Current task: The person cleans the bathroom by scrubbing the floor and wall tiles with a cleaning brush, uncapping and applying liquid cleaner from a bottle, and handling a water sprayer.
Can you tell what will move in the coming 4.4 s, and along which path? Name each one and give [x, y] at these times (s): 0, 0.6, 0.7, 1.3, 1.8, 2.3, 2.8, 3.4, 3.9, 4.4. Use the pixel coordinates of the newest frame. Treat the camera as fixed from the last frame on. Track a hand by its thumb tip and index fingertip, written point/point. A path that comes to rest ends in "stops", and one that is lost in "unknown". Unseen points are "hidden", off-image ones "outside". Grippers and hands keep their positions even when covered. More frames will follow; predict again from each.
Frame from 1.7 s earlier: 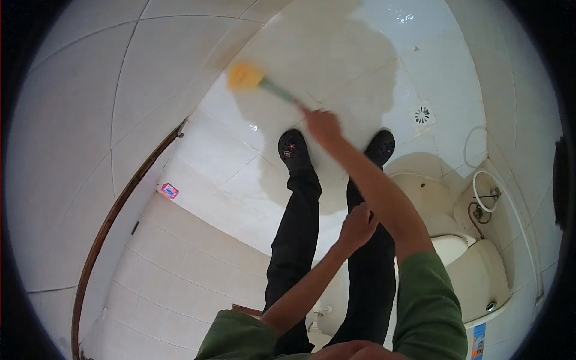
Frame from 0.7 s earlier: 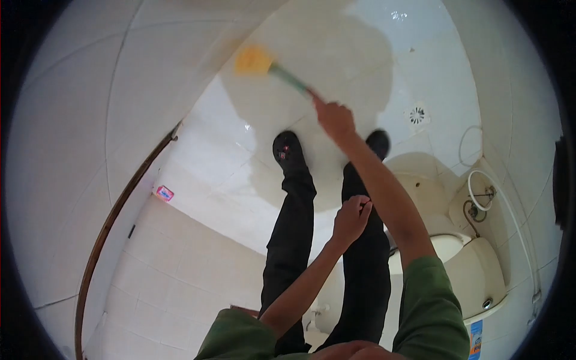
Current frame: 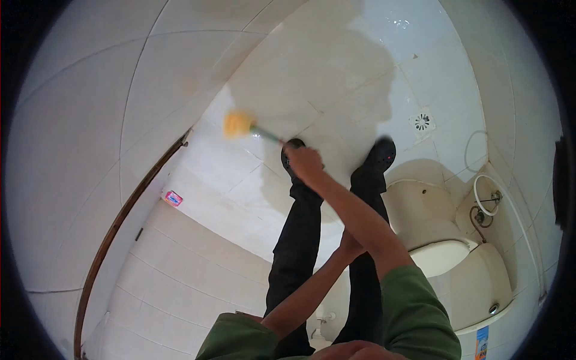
green-handled scrub brush with yellow head: [263, 133] [277, 131] [300, 82] [244, 151] [222, 133] [256, 149] [287, 148] [395, 34] [370, 24] [383, 48]
left hand: [378, 239]/[374, 221] [378, 227]/[373, 216] [374, 229]/[368, 218] [378, 231]/[372, 221] [380, 225]/[373, 214] [378, 230]/[375, 217] [378, 225]/[372, 216] [384, 221]/[378, 212] [392, 215]/[386, 207] [394, 210]/[389, 202]
right hand: [292, 157]/[282, 141] [304, 148]/[294, 134] [325, 120]/[322, 101] [269, 161]/[257, 150] [235, 137]/[239, 139] [280, 157]/[273, 148] [316, 156]/[307, 143] [402, 61]/[403, 50] [393, 54]/[392, 44] [413, 79]/[410, 68]

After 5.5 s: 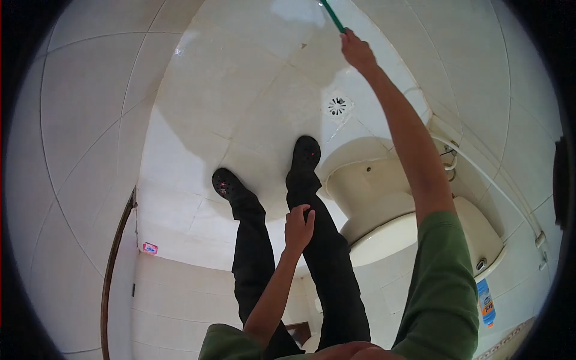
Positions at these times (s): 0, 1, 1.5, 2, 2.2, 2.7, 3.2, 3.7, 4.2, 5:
green-handled scrub brush with yellow head: [331, 14] [297, 99] [307, 54] [359, 61] [328, 79] [386, 90] [401, 127] [418, 134] [399, 107] [392, 122]
left hand: [313, 210]/[307, 204] [309, 206]/[303, 200] [308, 208]/[303, 201] [308, 209]/[303, 203] [311, 209]/[305, 203] [307, 214]/[301, 209] [281, 151]/[274, 144] [412, 215]/[409, 200] [328, 216]/[321, 207] [346, 208]/[341, 199]
right hand: [347, 39]/[348, 36] [316, 126]/[325, 126] [322, 83]/[331, 85] [352, 88]/[356, 94] [345, 107]/[354, 110] [377, 111]/[376, 108] [388, 133]/[382, 136] [409, 137]/[396, 139] [391, 119]/[377, 122] [382, 129]/[375, 129]

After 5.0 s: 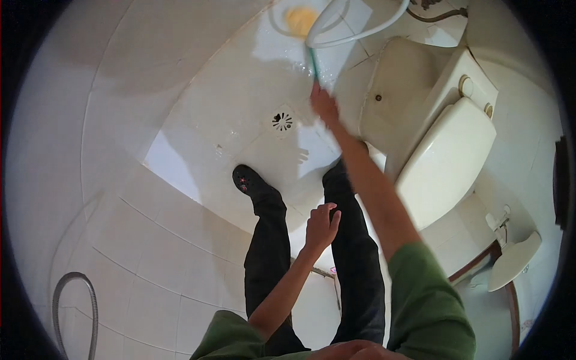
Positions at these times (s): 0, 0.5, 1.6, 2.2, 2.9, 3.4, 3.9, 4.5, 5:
green-handled scrub brush with yellow head: [313, 61] [313, 93] [380, 44] [404, 42] [344, 104] [341, 122] [334, 126] [360, 81] [358, 98]
left hand: [339, 213]/[333, 206] [334, 214]/[327, 207] [324, 205]/[317, 198] [336, 207]/[329, 199] [334, 206]/[328, 198] [330, 208]/[325, 200] [330, 208]/[325, 201] [323, 212]/[318, 204] [330, 217]/[327, 211]
right hand: [314, 86]/[317, 87] [311, 110]/[310, 124] [362, 49]/[369, 54] [377, 52]/[381, 54] [334, 125]/[343, 121] [333, 138]/[342, 133] [330, 147]/[340, 142] [347, 100]/[353, 101] [346, 123]/[348, 127]

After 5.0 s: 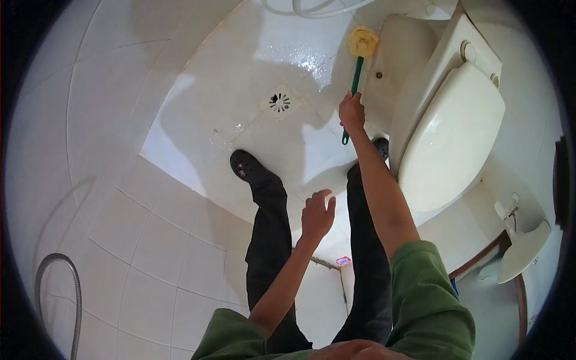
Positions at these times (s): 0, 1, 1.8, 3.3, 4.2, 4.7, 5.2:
green-handled scrub brush with yellow head: [357, 74] [285, 82] [218, 87] [366, 28] [307, 18] [337, 4] [371, 24]
left hand: [332, 199]/[329, 194] [342, 202]/[337, 194] [344, 218]/[338, 206] [345, 196]/[340, 189] [346, 198]/[340, 192] [343, 195]/[337, 189] [342, 195]/[336, 188]
right hand: [346, 100]/[349, 105] [299, 107]/[305, 108] [232, 102]/[244, 105] [353, 44]/[368, 39] [303, 44]/[306, 29] [332, 24]/[334, 22] [360, 43]/[366, 40]

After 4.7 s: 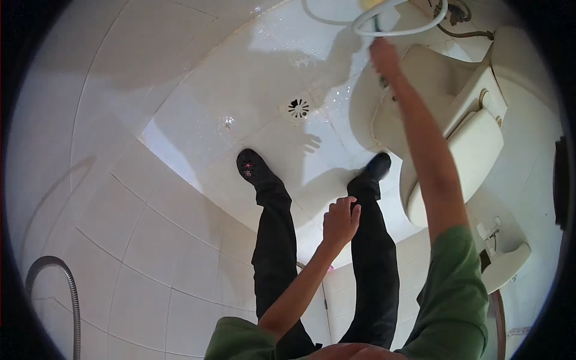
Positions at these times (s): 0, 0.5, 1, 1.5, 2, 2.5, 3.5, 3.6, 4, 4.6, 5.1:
green-handled scrub brush with yellow head: [376, 26] [401, 52] [350, 47] [349, 139] [362, 194] [389, 199] [378, 200] [371, 207] [383, 218] [352, 228] [361, 237]
left hand: [359, 207]/[353, 200] [359, 207]/[352, 200] [358, 209]/[352, 201] [345, 212]/[340, 204] [347, 210]/[343, 202] [456, 241]/[465, 239] [457, 220]/[463, 213] [457, 222]/[463, 214] [455, 224]/[461, 216] stops
right hand: [368, 44]/[368, 43] [387, 67]/[392, 65] [351, 73]/[356, 66] [346, 160]/[355, 150] [357, 208]/[364, 198] [389, 205]/[388, 202] [374, 217]/[365, 220] [371, 220]/[362, 223] [373, 222]/[365, 221] [343, 233]/[334, 233] [352, 238]/[343, 238]

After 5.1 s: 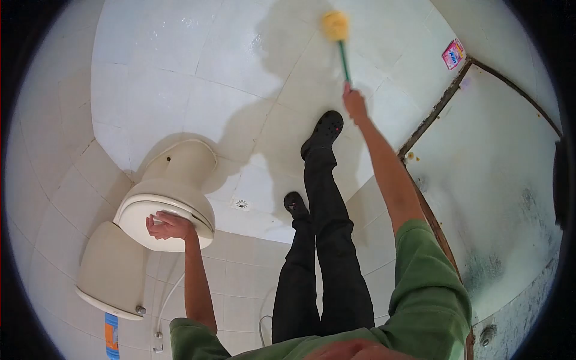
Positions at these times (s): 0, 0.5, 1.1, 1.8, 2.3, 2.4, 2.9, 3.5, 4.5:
green-handled scrub brush with yellow head: [344, 58] [373, 95] [390, 73] [261, 85] [348, 83] [339, 84] [303, 110] [457, 96] [483, 118]
blue cleaner bottle with orange label and cap: [112, 336] [112, 336] [112, 336] [112, 336] [112, 336] [108, 332] [74, 308] [456, 129] [499, 110]
left hand: [156, 213]/[150, 218] [157, 211]/[151, 216] [158, 209]/[151, 213] [159, 243]/[159, 250] [121, 347]/[128, 349] [111, 343]/[113, 342] [73, 314]/[69, 305] [506, 166]/[497, 109] [543, 114]/[542, 104]
right hand: [338, 95]/[346, 101] [374, 114]/[374, 134] [387, 91]/[385, 113] [275, 115]/[281, 123] [358, 107]/[363, 108] [352, 111]/[354, 111] [317, 151]/[329, 158] [462, 126]/[441, 124] [480, 125]/[468, 109]

